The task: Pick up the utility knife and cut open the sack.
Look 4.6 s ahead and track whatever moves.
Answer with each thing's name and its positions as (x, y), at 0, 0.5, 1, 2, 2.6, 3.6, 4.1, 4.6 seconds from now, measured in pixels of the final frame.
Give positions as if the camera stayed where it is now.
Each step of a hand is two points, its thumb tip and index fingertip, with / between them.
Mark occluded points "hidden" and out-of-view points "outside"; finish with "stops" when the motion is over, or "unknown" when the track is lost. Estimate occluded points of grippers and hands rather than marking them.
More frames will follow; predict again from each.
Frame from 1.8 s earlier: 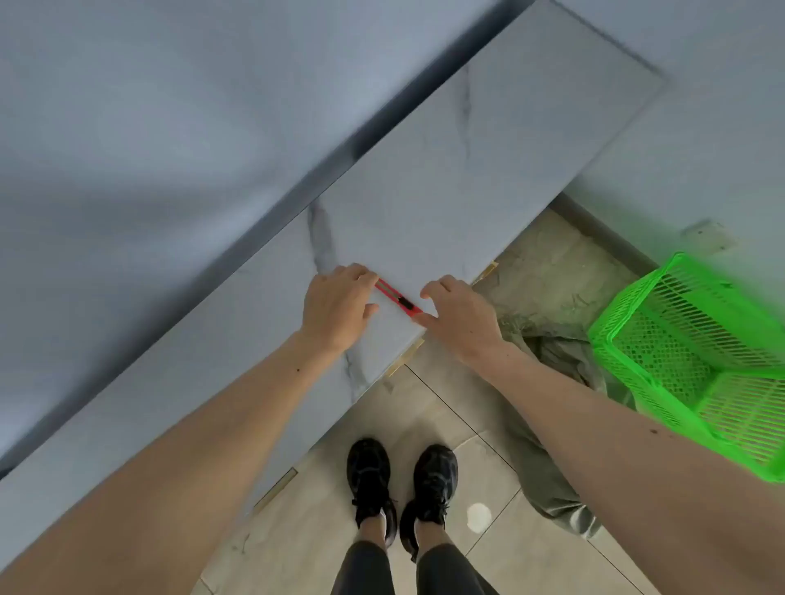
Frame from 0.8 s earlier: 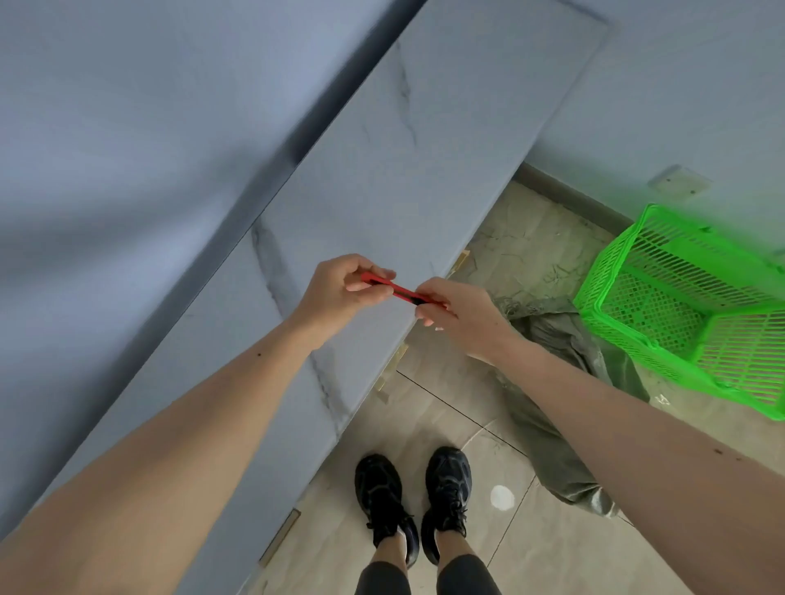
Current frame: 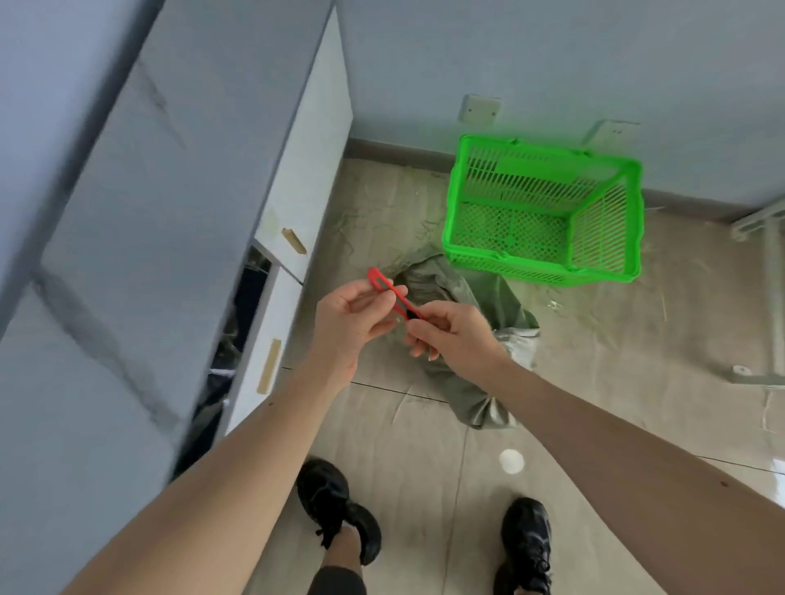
red utility knife: (397, 297) (509, 353) (510, 333) (526, 342) (527, 337) (512, 342) (517, 337) (516, 336)
gray-green woven sack: (476, 331) (476, 331) (479, 360) (489, 360) (492, 360) (488, 359) (491, 367) (491, 367)
left hand: (388, 298)/(389, 289) (508, 356)/(507, 348) (483, 332)/(472, 346) (492, 315)/(488, 309) (494, 314)/(490, 308) (486, 307)/(491, 302) (497, 322)/(509, 320) (502, 322)/(499, 316)
right hand: (410, 325)/(405, 327) (519, 372)/(515, 377) (517, 347)/(505, 338) (529, 344)/(528, 343) (529, 340)/(530, 338) (513, 347)/(517, 344) (517, 342)/(515, 336) (521, 341)/(518, 334)

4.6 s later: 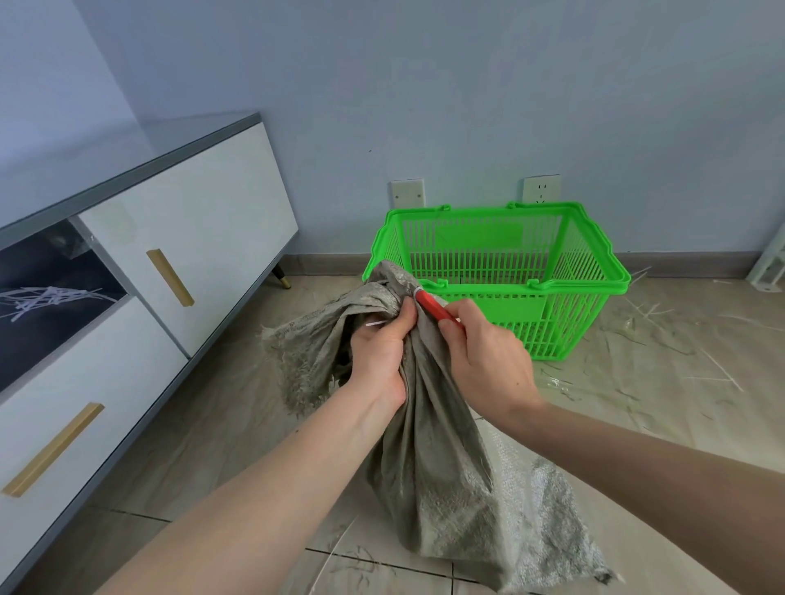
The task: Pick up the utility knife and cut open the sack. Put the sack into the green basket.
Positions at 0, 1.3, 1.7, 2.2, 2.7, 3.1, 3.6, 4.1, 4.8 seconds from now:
red utility knife: (438, 312) (431, 293) (470, 244) (449, 269) (455, 262) (489, 246) (608, 189) (543, 203) (552, 157)
gray-green woven sack: (448, 436) (436, 430) (430, 432) (443, 430) (441, 422) (438, 406) (460, 362) (500, 362) (496, 343)
left hand: (417, 303)/(422, 311) (419, 294)/(407, 291) (381, 303)/(372, 309) (396, 292)/(408, 295) (363, 273)/(390, 282) (337, 274)/(361, 280) (284, 251)/(315, 262) (401, 257)/(398, 260) (398, 228)/(405, 247)
right hand: (447, 316)/(446, 317) (440, 298)/(444, 301) (476, 252)/(475, 262) (415, 292)/(444, 283) (416, 287)/(455, 279) (456, 276)/(483, 256) (569, 220)/(585, 214) (497, 229)/(544, 246) (532, 224)/(546, 212)

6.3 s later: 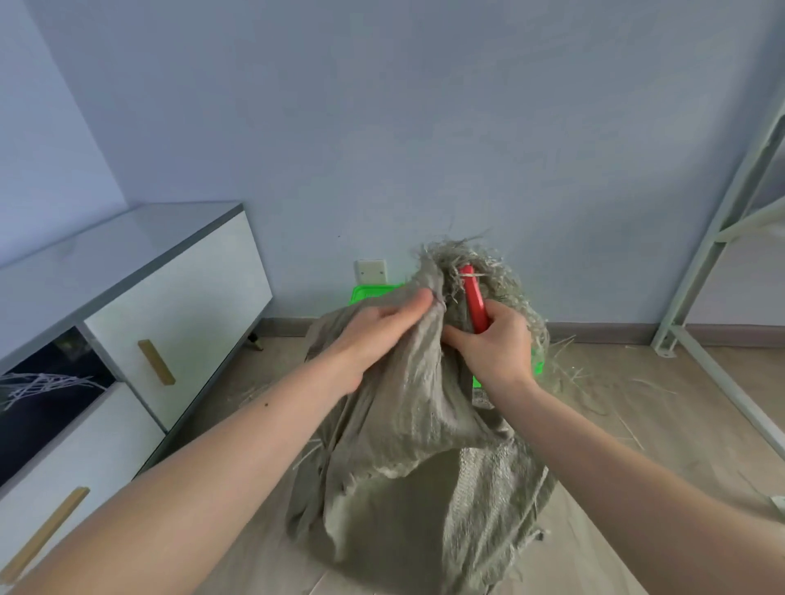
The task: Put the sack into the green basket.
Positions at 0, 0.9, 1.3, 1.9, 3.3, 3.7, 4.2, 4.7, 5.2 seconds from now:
red utility knife: (475, 301) (429, 287) (444, 340) (428, 339) (407, 354) (401, 351) (449, 311) (434, 350) (401, 377)
gray-green woven sack: (420, 442) (427, 451) (428, 442) (426, 453) (426, 463) (425, 464) (426, 457) (428, 478) (423, 486)
left hand: (432, 291)/(423, 313) (361, 347)/(350, 374) (334, 297)/(375, 314) (344, 334)/(389, 334) (351, 349)/(388, 345) (375, 340)/(378, 347) (355, 394)/(342, 390) (386, 395)/(384, 387) (379, 372)/(369, 378)
right hand: (435, 325)/(471, 331) (408, 320)/(437, 315) (422, 374)/(445, 374) (405, 367)/(411, 344) (411, 347)/(426, 384) (403, 345)/(416, 373) (453, 306)/(450, 336) (388, 383)/(424, 372) (382, 428)/(402, 398)

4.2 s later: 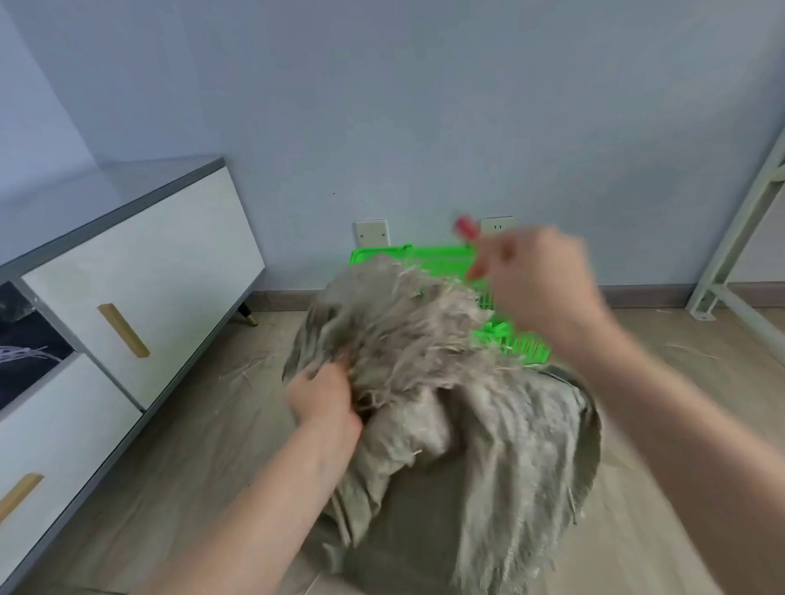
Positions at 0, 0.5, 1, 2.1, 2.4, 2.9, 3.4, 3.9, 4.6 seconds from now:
red utility knife: (471, 234) (450, 293) (408, 325) (399, 351) (399, 364) (405, 331) (403, 318) (405, 309) (430, 319)
gray-green woven sack: (442, 429) (446, 454) (440, 463) (441, 456) (438, 460) (441, 458) (445, 467) (449, 473) (451, 484)
left hand: (353, 355)/(338, 352) (390, 353)/(387, 347) (381, 324)/(369, 334) (363, 302)/(369, 312) (349, 296)/(349, 309) (357, 326)/(359, 323) (386, 306)/(397, 315) (395, 323)/(416, 324) (393, 339)/(388, 348)
right hand: (477, 225)/(472, 270) (392, 335)/(438, 322) (385, 391)/(411, 351) (404, 346)/(423, 375) (407, 353)/(423, 388) (410, 326)/(420, 360) (410, 312)/(421, 346) (413, 306)/(432, 346) (444, 311)/(452, 353)

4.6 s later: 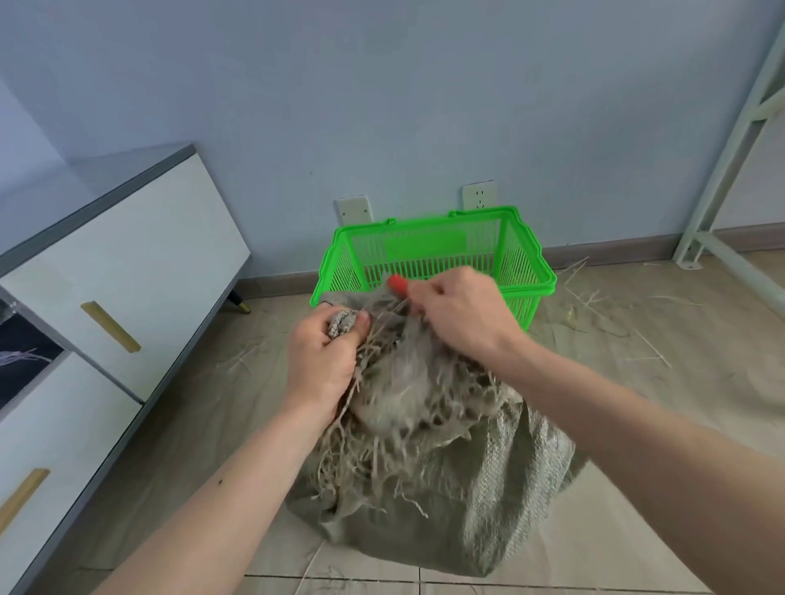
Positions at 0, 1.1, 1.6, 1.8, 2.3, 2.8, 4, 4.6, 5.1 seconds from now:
red utility knife: (401, 287) (435, 295) (452, 276) (503, 184) (432, 256) (405, 264) (400, 273) (426, 233) (438, 254)
gray-green woven sack: (432, 442) (438, 451) (443, 393) (442, 387) (432, 388) (437, 397) (437, 397) (443, 411) (436, 415)
left hand: (368, 310)/(364, 320) (388, 373)/(379, 366) (393, 302)/(389, 278) (398, 300)/(394, 277) (363, 266)/(381, 262) (369, 258)/(381, 265) (386, 263)/(394, 274) (373, 290)/(376, 288) (357, 280)/(355, 297)
right hand: (414, 277)/(425, 318) (399, 326)/(418, 322) (438, 304)/(442, 305) (480, 200)/(522, 235) (411, 265)/(421, 294) (399, 266)/(424, 320) (399, 279)/(424, 316) (430, 224)/(432, 276) (380, 278)/(417, 291)

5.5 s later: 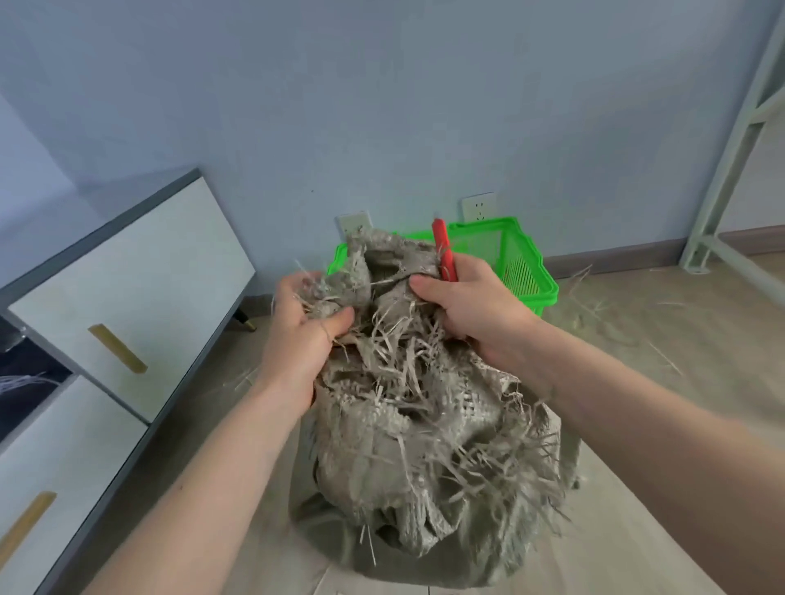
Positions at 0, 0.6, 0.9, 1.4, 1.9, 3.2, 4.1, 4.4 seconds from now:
red utility knife: (445, 253) (436, 249) (435, 244) (374, 286) (380, 293) (375, 289) (472, 226) (495, 203)
gray-green woven sack: (432, 429) (430, 440) (440, 436) (443, 441) (447, 447) (449, 449) (449, 422) (450, 409)
left hand: (357, 311)/(336, 277) (366, 258)/(361, 263) (361, 260)/(369, 260) (318, 266)/(395, 278) (344, 265)/(412, 301) (349, 288)/(361, 298) (312, 284)/(349, 288) (304, 283)/(335, 281)
right hand: (409, 281)/(418, 282) (414, 292)/(421, 280) (419, 273)/(430, 257) (387, 274)/(390, 332) (388, 282)/(419, 338) (383, 279)/(397, 336) (442, 280)/(467, 264) (468, 251)/(482, 238)

